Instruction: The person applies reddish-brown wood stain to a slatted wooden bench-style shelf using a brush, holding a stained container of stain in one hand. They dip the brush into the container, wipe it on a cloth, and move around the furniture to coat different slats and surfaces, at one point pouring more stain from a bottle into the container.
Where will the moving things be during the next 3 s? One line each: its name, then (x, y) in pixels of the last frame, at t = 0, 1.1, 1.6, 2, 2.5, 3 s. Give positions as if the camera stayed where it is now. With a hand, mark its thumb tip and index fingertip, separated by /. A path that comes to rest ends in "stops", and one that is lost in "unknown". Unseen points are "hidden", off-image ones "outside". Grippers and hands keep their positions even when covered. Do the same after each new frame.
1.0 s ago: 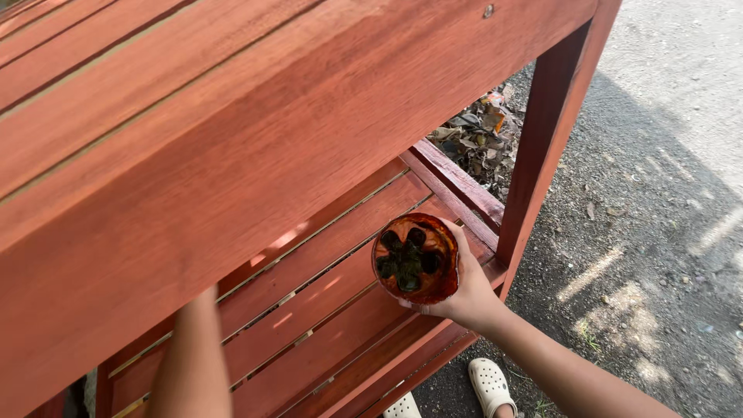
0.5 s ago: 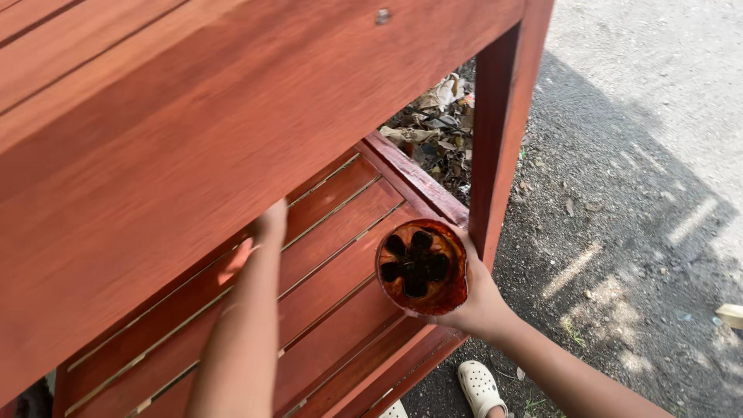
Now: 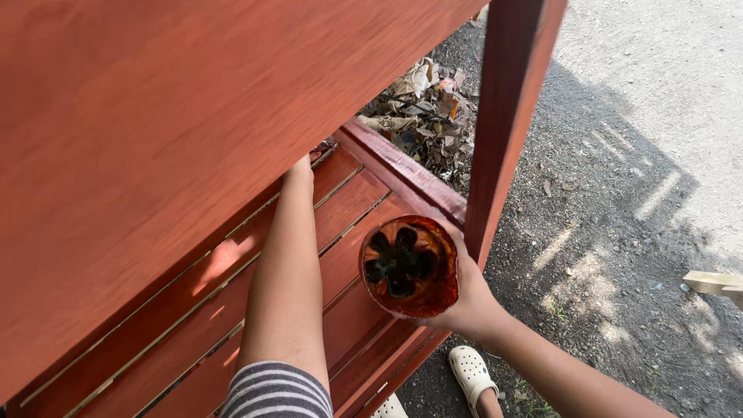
cut plastic bottle stain container: (409, 267) (336, 292) (360, 323) (381, 317) (372, 301) (368, 256)
paintbrush with orange and black handle: (319, 151) (60, 361) (314, 389) (397, 348) (367, 364) (167, 341)
left hand: (285, 106)/(273, 100) (29, 350)/outside (332, 404)/(321, 386) (391, 367)/(389, 346) (376, 376)/(365, 362) (169, 329)/(155, 330)
right hand: (404, 321)/(426, 227) (334, 348)/(342, 251) (362, 381)/(344, 277) (391, 383)/(360, 280) (378, 364)/(354, 265) (367, 312)/(377, 229)

